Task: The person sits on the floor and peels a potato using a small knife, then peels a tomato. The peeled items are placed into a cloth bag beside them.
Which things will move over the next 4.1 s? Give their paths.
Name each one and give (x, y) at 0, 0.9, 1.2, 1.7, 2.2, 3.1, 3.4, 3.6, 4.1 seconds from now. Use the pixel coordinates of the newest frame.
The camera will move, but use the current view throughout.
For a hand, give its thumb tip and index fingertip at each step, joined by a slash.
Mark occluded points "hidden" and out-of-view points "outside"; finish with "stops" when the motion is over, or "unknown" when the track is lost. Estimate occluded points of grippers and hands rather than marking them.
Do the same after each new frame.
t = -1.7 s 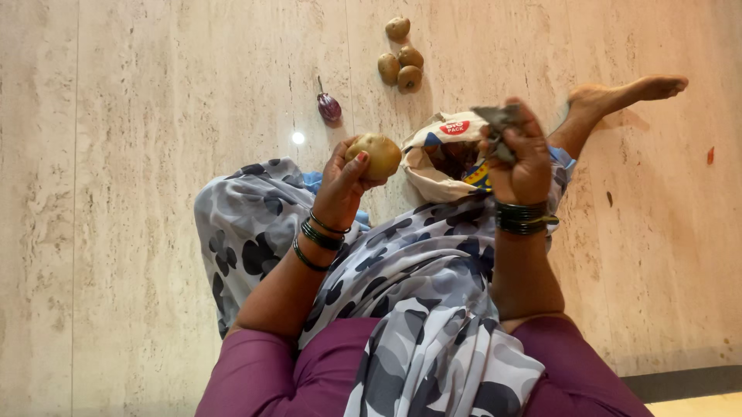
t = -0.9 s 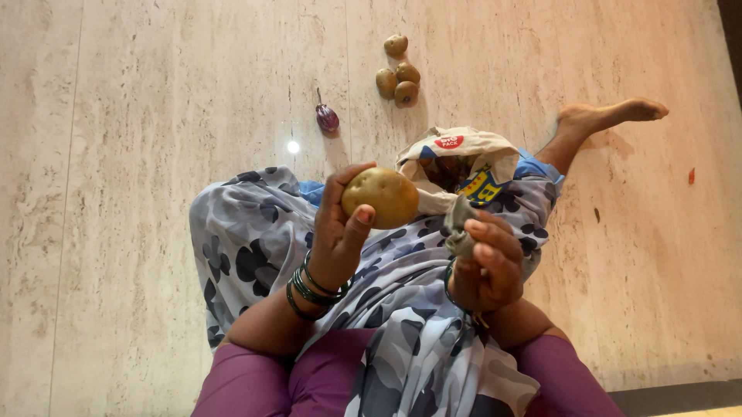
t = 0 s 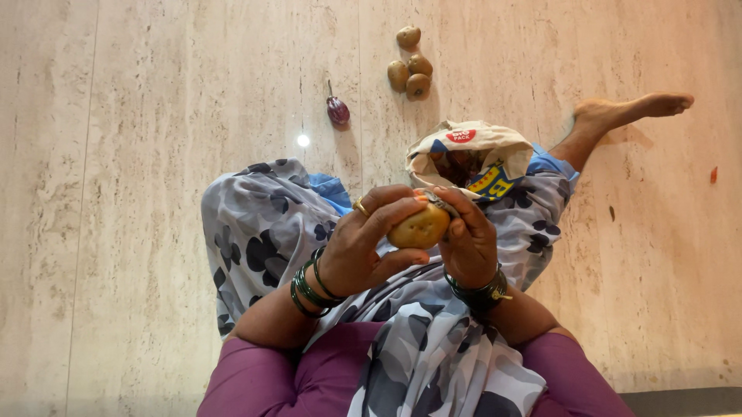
large yellow-brown potato: (419, 225) (411, 206) (403, 208) (411, 209) (404, 205) (397, 213) (411, 215) (403, 215) (396, 221)
small grey rag: (438, 203) (428, 193) (427, 212) (432, 198) (423, 196) (414, 210) (437, 210) (433, 227) (417, 212)
left hand: (427, 261)/(418, 200) (420, 235)/(403, 175) (412, 225)/(403, 184) (421, 241)/(409, 183) (416, 230)/(405, 181) (410, 236)/(400, 186) (414, 249)/(406, 186) (398, 227)/(411, 195) (407, 245)/(399, 187)
right hand: (459, 224)/(440, 190) (438, 209)/(428, 181) (431, 226)/(427, 206) (440, 215)/(434, 190) (433, 209)/(425, 187) (424, 227)/(416, 201) (436, 225)/(435, 199) (416, 241)/(422, 229) (428, 227)/(412, 203)

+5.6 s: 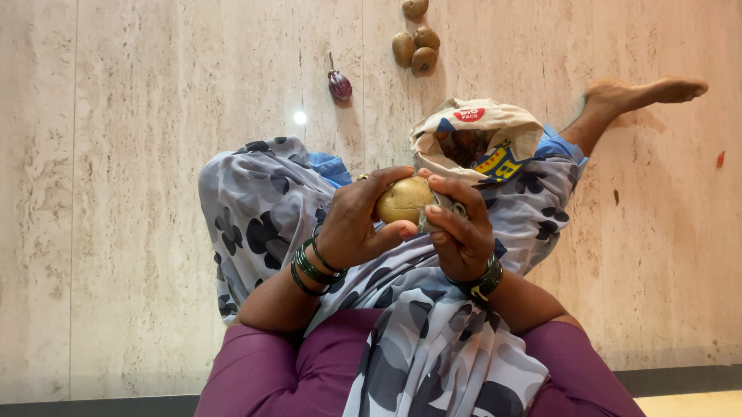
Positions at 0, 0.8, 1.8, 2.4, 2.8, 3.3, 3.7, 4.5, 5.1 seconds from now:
large yellow-brown potato: (406, 202) (414, 207) (409, 196) (410, 192) (416, 193) (413, 187) (416, 195) (413, 192) (409, 191)
small grey rag: (439, 212) (446, 209) (438, 187) (439, 197) (451, 205) (442, 191) (446, 189) (442, 190) (436, 204)
left hand: (418, 230)/(407, 169) (424, 234)/(418, 173) (423, 231)/(409, 163) (417, 218)/(410, 169) (402, 207)/(406, 169) (417, 208)/(408, 159) (419, 228)/(418, 161) (418, 220)/(416, 163) (416, 209)/(407, 166)
right hand: (434, 229)/(428, 209) (447, 216)/(441, 185) (446, 196)/(430, 172) (434, 206)/(431, 178) (437, 216)/(440, 192) (440, 203)/(432, 172) (447, 203)/(436, 169) (439, 201)/(429, 169) (430, 211)/(426, 181)

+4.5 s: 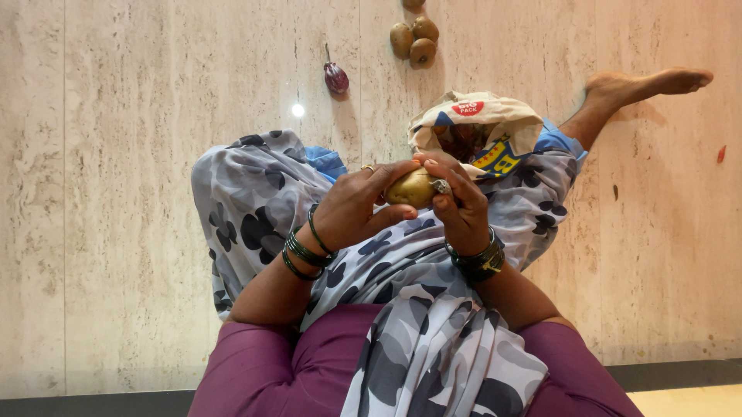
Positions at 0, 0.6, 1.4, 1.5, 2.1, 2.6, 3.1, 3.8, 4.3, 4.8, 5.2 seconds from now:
large yellow-brown potato: (412, 188) (408, 187) (410, 181) (411, 183) (417, 184) (416, 188) (404, 180) (410, 184) (419, 171) (408, 173) (408, 167)
left hand: (416, 217)/(414, 159) (415, 205)/(406, 162) (416, 199)/(406, 165) (419, 203)/(408, 164) (416, 205)/(418, 158) (409, 225)/(414, 159) (410, 203)/(400, 153) (416, 207)/(409, 159) (408, 189)/(403, 165) (413, 195)/(398, 151) (417, 189)/(406, 139)
right hand: (438, 197)/(428, 165) (429, 207)/(425, 177) (430, 197)/(429, 166) (434, 194)/(429, 162) (442, 198)/(442, 164) (449, 197)/(440, 165) (432, 197)/(427, 166) (443, 186)/(438, 159) (441, 187)/(444, 158) (438, 182)/(430, 154) (429, 179)/(432, 151)

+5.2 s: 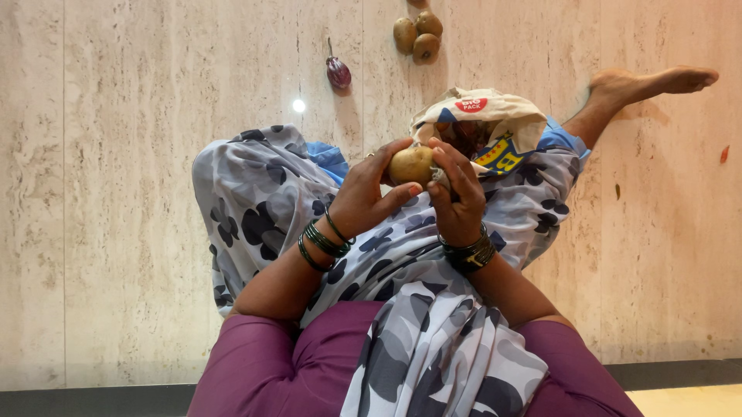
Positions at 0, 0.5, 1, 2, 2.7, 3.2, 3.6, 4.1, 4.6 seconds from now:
large yellow-brown potato: (412, 167) (411, 172) (407, 162) (393, 163) (404, 173) (401, 170) (393, 164) (395, 165) (400, 167)
small grey rag: (439, 176) (441, 165) (436, 163) (410, 174) (420, 156) (441, 156) (413, 166) (412, 160) (419, 159)
left hand: (421, 189)/(410, 139) (419, 201)/(414, 147) (409, 183)/(407, 139) (388, 153)/(398, 154) (413, 176)/(401, 156) (409, 168)/(399, 152) (394, 154)/(397, 148) (397, 158)/(399, 151) (413, 175)/(402, 143)
right hand: (433, 179)/(436, 150) (441, 175)/(430, 149) (434, 173)/(425, 147) (405, 184)/(406, 166) (430, 161)/(414, 150) (446, 160)/(448, 152) (407, 182)/(410, 167) (415, 179)/(413, 159) (428, 167)/(420, 149)

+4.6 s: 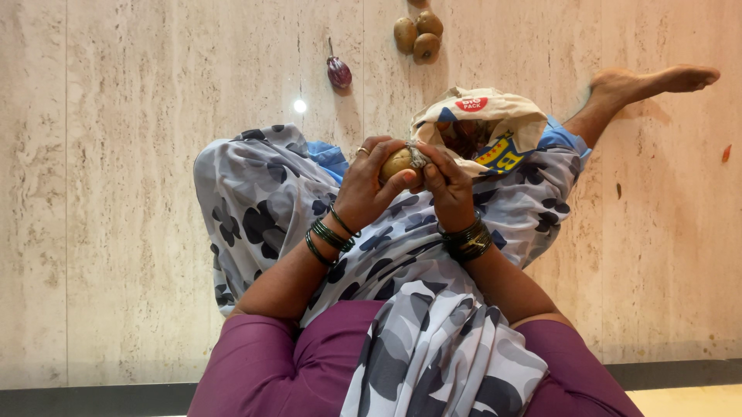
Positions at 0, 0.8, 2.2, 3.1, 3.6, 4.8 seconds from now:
left hand: (413, 175)/(402, 143) (404, 169)/(405, 154) (413, 178)/(402, 146) (417, 176)/(403, 141) (403, 162)/(404, 152) (407, 167)/(408, 153)
right hand: (427, 167)/(419, 148) (433, 173)/(424, 153) (439, 157)/(423, 141) (429, 162)/(421, 145) (430, 169)/(429, 146) (430, 172)/(424, 148)

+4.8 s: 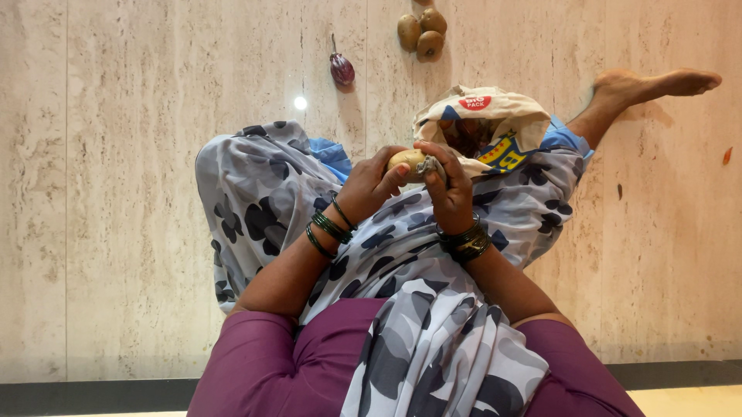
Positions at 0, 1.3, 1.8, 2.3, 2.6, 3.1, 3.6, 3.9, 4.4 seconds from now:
small grey rag: (430, 167) (435, 154) (432, 161) (444, 155) (430, 160) (430, 151) (440, 150) (427, 158) (428, 153)
left hand: (407, 166)/(408, 152) (413, 180)/(404, 150) (414, 177)/(407, 150) (412, 172)/(404, 150) (413, 174)/(402, 151) (408, 192)/(415, 151) (405, 166)/(398, 151) (402, 162)/(399, 156) (408, 191)/(414, 148)
right hand: (430, 172)/(425, 147) (439, 161)/(425, 144) (432, 166)/(422, 147) (446, 162)/(434, 140) (430, 166)/(423, 143) (439, 157)/(417, 146) (446, 158)/(427, 143) (426, 166)/(416, 147) (435, 159)/(414, 150)

